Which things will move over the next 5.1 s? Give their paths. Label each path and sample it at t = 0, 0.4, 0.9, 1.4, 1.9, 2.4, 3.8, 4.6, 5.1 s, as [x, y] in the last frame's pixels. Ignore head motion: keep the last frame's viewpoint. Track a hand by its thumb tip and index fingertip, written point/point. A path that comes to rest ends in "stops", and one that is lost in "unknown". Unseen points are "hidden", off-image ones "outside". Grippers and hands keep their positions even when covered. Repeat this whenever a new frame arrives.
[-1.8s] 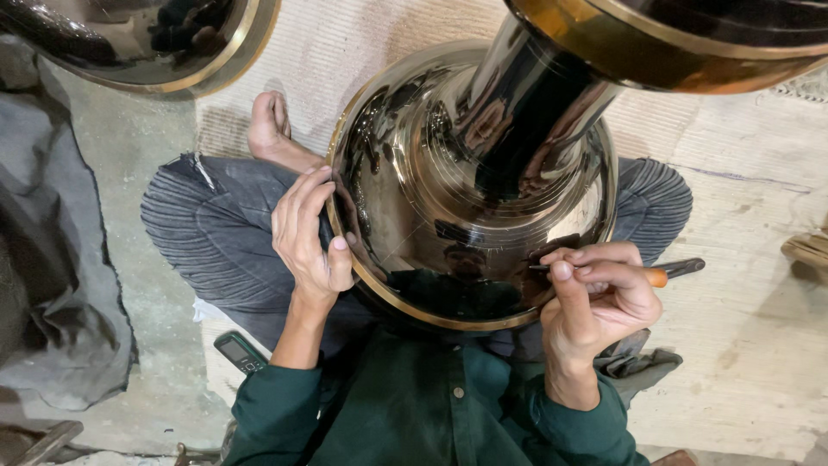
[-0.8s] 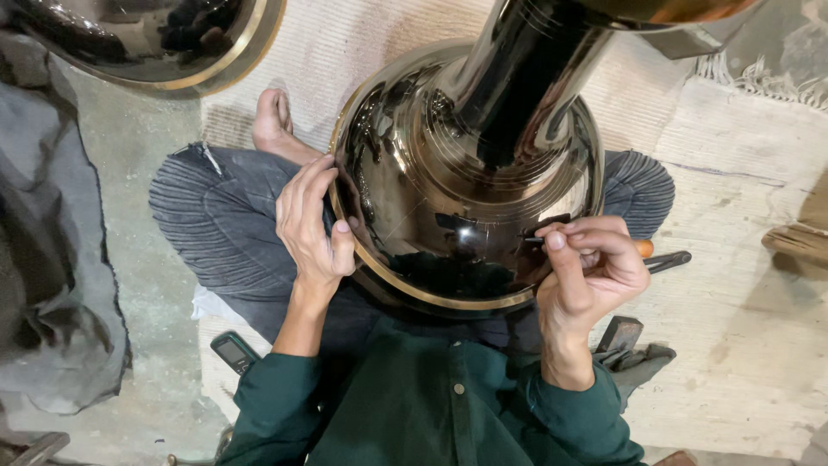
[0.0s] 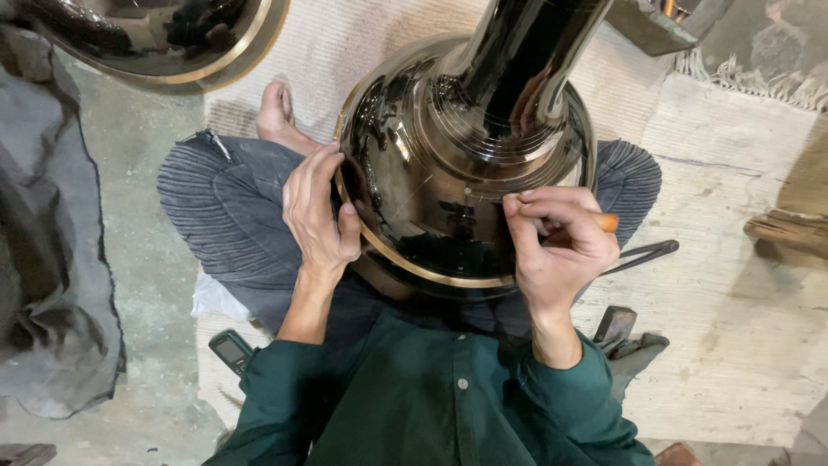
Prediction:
orange-handled engraving tool: [567, 215] [563, 213] [561, 212] [559, 217] [562, 218] [561, 228] [550, 249] [539, 258] [538, 262]
right hand: [509, 198]/[522, 210] [506, 198]/[520, 208] [506, 198]/[520, 211] [503, 203]/[517, 217] [505, 203]/[520, 217] [505, 209]/[517, 223] [497, 232]/[508, 249] [494, 244]/[500, 262] [492, 248]/[498, 266]

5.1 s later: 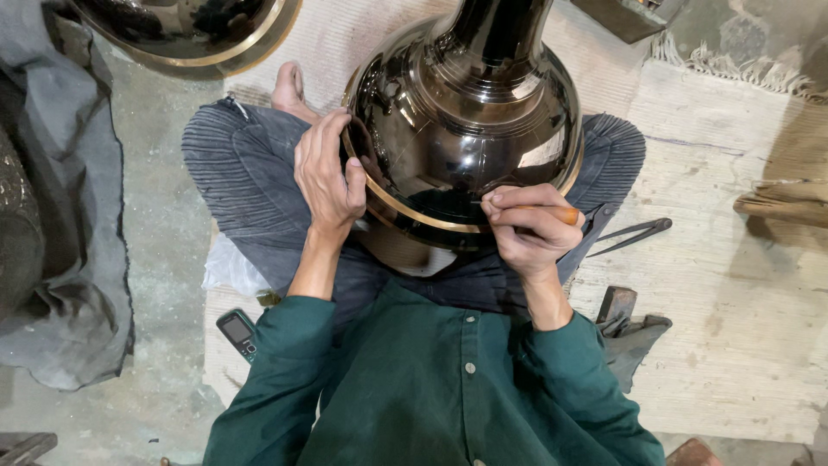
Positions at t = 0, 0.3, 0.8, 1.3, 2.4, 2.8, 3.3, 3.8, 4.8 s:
glossy black long-necked vase with brass bands: [475, 101] [476, 99] [476, 99] [477, 91] [491, 96] [489, 92] [486, 83] [496, 84] [489, 98]
orange-handled engraving tool: [530, 210] [529, 213] [526, 223] [638, 227] [640, 246] [646, 259] [607, 249] [590, 246] hidden
left hand: [357, 154]/[344, 114] [357, 155]/[343, 113] [356, 157]/[342, 114] [357, 153]/[342, 110] [370, 150]/[351, 108] [364, 149]/[357, 104] [357, 142]/[351, 95] [359, 144]/[350, 90] outside
right hand: [488, 201]/[493, 215] [487, 203]/[493, 217] [484, 210]/[490, 224] [613, 217]/[625, 229] [626, 230]/[630, 226] [625, 238]/[634, 232] [584, 242]/[595, 229] [561, 242]/[571, 239] [574, 264]/[583, 261]

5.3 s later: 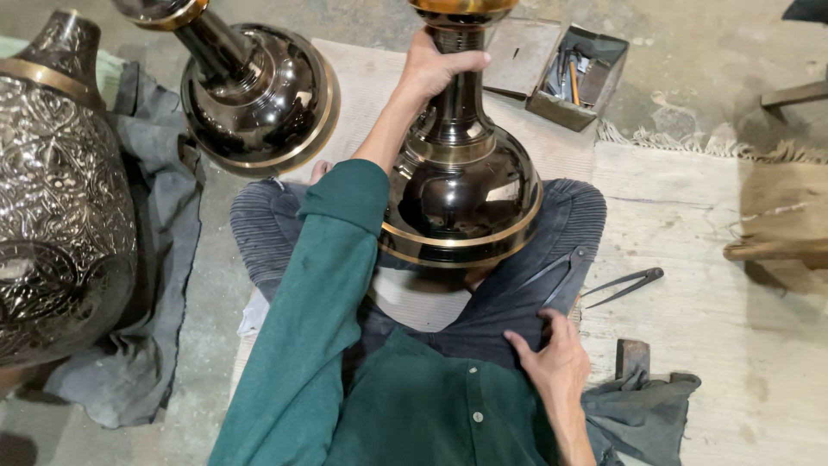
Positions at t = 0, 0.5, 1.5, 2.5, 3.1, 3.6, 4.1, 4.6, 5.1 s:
glossy black long-necked vase with brass bands: [457, 146] [457, 161] [423, 138] [426, 140] [415, 114] [408, 107] [402, 111] stops
orange-handled engraving tool: hidden hidden [575, 309] [528, 202] [512, 190] [501, 187] [494, 181] [487, 178] [485, 175]
left hand: [484, 62]/[467, 37] [484, 76]/[470, 56] [467, 51]/[449, 25] [472, 52]/[458, 45] [460, 62]/[445, 37] [458, 69]/[439, 43] [464, 73]/[419, 29] [461, 77]/[418, 34] [461, 75]/[421, 37]
right hand: [510, 334]/[544, 316] [582, 309]/[602, 306] [570, 317]/[574, 314] [502, 219]/[505, 206] [484, 210]/[491, 194] [473, 208]/[478, 195] [464, 198]/[471, 183] [456, 194]/[460, 181] [450, 189]/[455, 183]

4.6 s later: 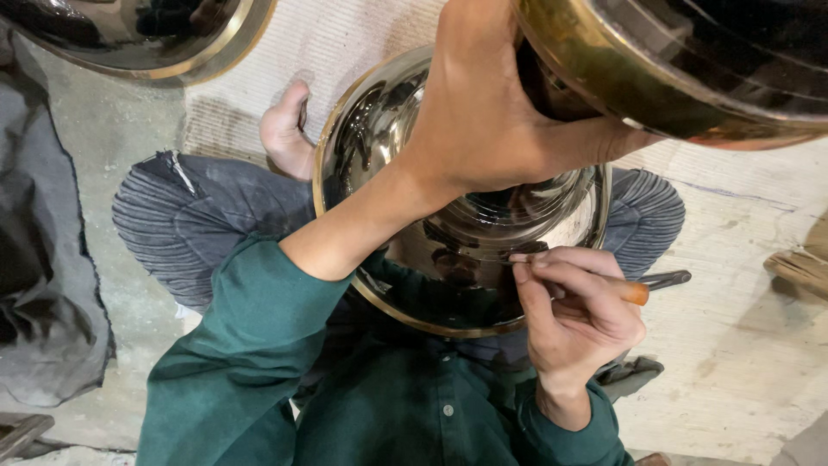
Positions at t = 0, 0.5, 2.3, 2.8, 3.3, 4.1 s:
orange-handled engraving tool: [585, 278] [586, 282] [589, 261] [585, 259] [582, 256] [578, 268]
left hand: [646, 129]/outside [650, 130]/[612, 1] [681, 108]/[651, 41] unknown
right hand: [521, 268]/[539, 265] [517, 265]/[531, 273] [526, 246]/[542, 258] [523, 243]/[539, 258] [522, 239]/[536, 257] [522, 250]/[535, 266]

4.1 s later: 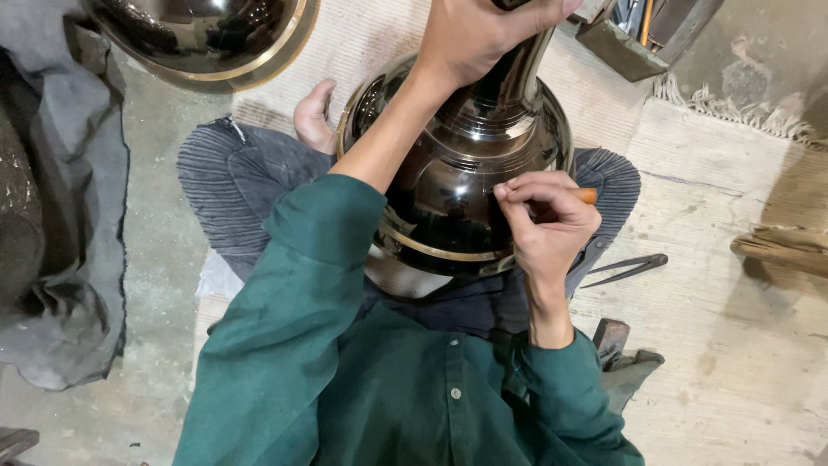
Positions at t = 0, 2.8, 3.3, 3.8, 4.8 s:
glossy black long-necked vase with brass bands: [468, 129] hidden hidden [489, 120] [484, 107]
orange-handled engraving tool: [543, 194] [533, 233] [536, 238] [566, 245] [557, 178]
right hand: [500, 188]/[511, 197] [493, 228]/[497, 242] [497, 232]/[499, 247] [529, 242]/[541, 253] [514, 178]/[525, 177]

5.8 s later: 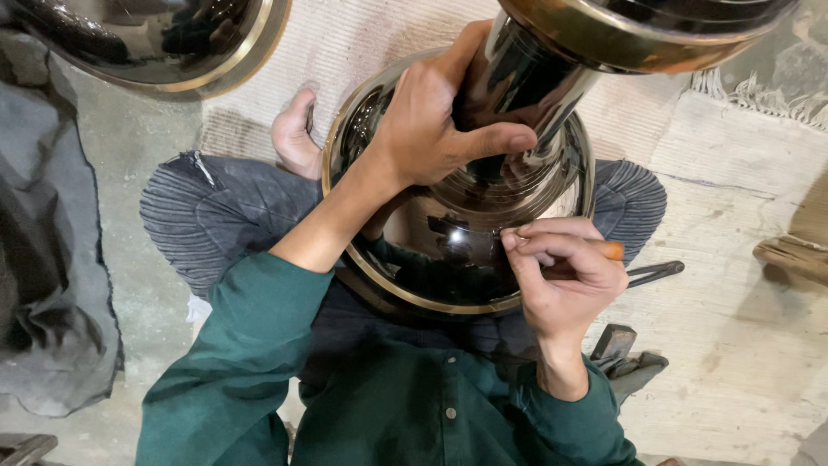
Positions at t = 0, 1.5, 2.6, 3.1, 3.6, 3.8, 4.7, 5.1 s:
glossy black long-necked vase with brass bands: [479, 162] [483, 161] [478, 154] [480, 150] [479, 147] [478, 145] [480, 146] [485, 141]
orange-handled engraving tool: [565, 243] [565, 250] [557, 263] [553, 267] [550, 272] [548, 276] [540, 292] [543, 294]
left hand: [530, 148]/[507, 38] [527, 121]/[512, 12] [531, 101]/[513, 8] [532, 95]/[511, 18] [531, 93]/[512, 11] [528, 90]/[509, 9] [530, 90]/[514, 8] [531, 83]/outside
right hand: [509, 234]/[522, 245] [509, 238]/[521, 252] [504, 246]/[514, 262] [503, 248]/[512, 265] [499, 257]/[508, 274] [497, 261]/[506, 278] [494, 276]/[499, 295] [495, 280]/[502, 298]

